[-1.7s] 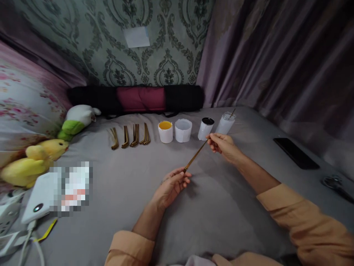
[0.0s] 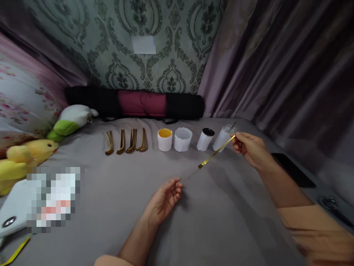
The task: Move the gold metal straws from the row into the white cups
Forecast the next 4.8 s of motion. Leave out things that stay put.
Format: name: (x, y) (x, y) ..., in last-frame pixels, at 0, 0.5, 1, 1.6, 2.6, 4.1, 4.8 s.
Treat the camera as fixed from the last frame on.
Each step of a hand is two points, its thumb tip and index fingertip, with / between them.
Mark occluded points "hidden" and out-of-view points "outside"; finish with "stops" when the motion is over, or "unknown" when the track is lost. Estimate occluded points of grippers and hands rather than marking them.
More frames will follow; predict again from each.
gold metal fork-like utensil: (217, 151) (233, 142) (246, 134) (257, 121) (244, 123) (234, 129) (234, 130)
right hand: (235, 134)/(232, 137) (256, 125)/(253, 128) (277, 117)/(271, 119) (295, 104)/(286, 106) (265, 105)/(258, 108) (240, 122)/(235, 124) (239, 124)/(236, 127)

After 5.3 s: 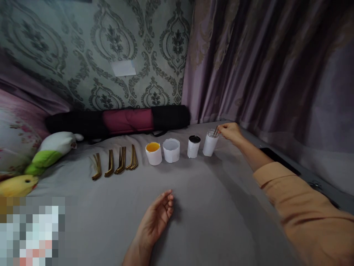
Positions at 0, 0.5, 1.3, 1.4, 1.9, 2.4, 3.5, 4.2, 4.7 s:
left hand: (167, 196)/(171, 192) (167, 196)/(171, 192) (167, 196)/(171, 192) (167, 196)/(171, 192) (167, 196)/(171, 192) (166, 194)/(170, 192) (164, 194)/(168, 192) (163, 189)/(164, 188) (146, 177)/(147, 177)
right hand: (218, 126)/(217, 131) (220, 126)/(217, 129) (222, 124)/(219, 127) (223, 124)/(220, 127) (226, 124)/(223, 126) (223, 130)/(221, 133) (176, 168)/(176, 172) (175, 172)/(174, 177) (175, 172)/(174, 177)

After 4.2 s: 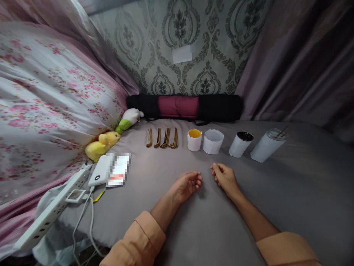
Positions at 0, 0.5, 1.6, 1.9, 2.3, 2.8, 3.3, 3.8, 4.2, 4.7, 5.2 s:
left hand: (199, 174)/(200, 174) (185, 159)/(186, 159) (176, 147)/(178, 146) (177, 147)/(178, 145) (176, 147)/(178, 146) (176, 146)/(177, 146) (176, 146)/(178, 146) (176, 145)/(178, 145) (177, 143)/(177, 143) (179, 142)/(178, 141) (180, 143)/(180, 142)

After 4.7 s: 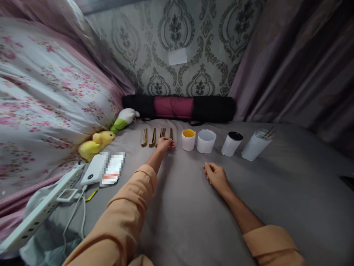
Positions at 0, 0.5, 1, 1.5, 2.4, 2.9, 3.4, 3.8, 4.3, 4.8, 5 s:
gold metal fork-like utensil: (172, 137) (172, 136) (174, 139) (174, 142) (175, 147) (179, 142) (190, 142) (200, 146) (210, 155) (210, 160) (210, 160)
left hand: (173, 141)/(172, 140) (174, 142)/(174, 141) (177, 148)/(178, 145) (180, 154)/(181, 151) (183, 163)/(185, 158) (183, 164)/(186, 159) (185, 166)/(189, 161) (188, 169)/(193, 163) (190, 172)/(195, 167) stops
right hand: (205, 163)/(203, 169) (205, 163)/(203, 168) (205, 164)/(202, 169) (205, 164)/(202, 169) (203, 166)/(201, 170) (203, 167)/(201, 168) (204, 166)/(202, 163) stops

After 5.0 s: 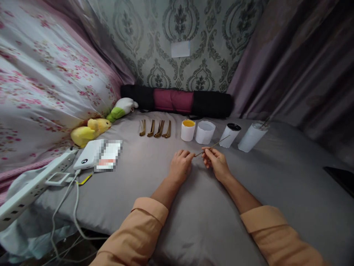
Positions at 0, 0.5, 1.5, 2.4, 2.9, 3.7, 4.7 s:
left hand: (191, 159)/(197, 155) (190, 156)/(194, 152) (191, 156)/(194, 156) (196, 159)/(199, 159) (196, 160)/(200, 159) stops
right hand: (207, 150)/(203, 149) (207, 149)/(204, 150) (209, 149)/(206, 149) (209, 150)/(205, 151) (209, 150)/(206, 152) (227, 141)/(221, 142) (236, 135)/(232, 139)

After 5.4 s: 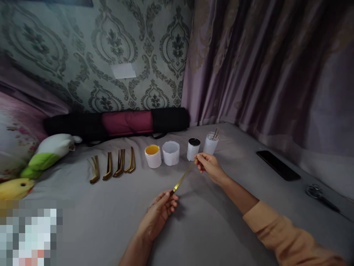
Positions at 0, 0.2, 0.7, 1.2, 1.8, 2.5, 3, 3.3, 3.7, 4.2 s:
gold metal fork-like utensil: (184, 176) (186, 175) (203, 158) (220, 139) (233, 123) (220, 127) (215, 129) (214, 131) (214, 133) (213, 134)
right hand: (197, 154)/(195, 158) (201, 152)/(199, 156) (219, 142)/(216, 145) (241, 125)/(238, 127) (256, 110)/(250, 111) (229, 111)/(225, 113) (219, 118)/(216, 119) (217, 121)/(214, 123) (215, 125)/(213, 126) (214, 127)/(212, 128)

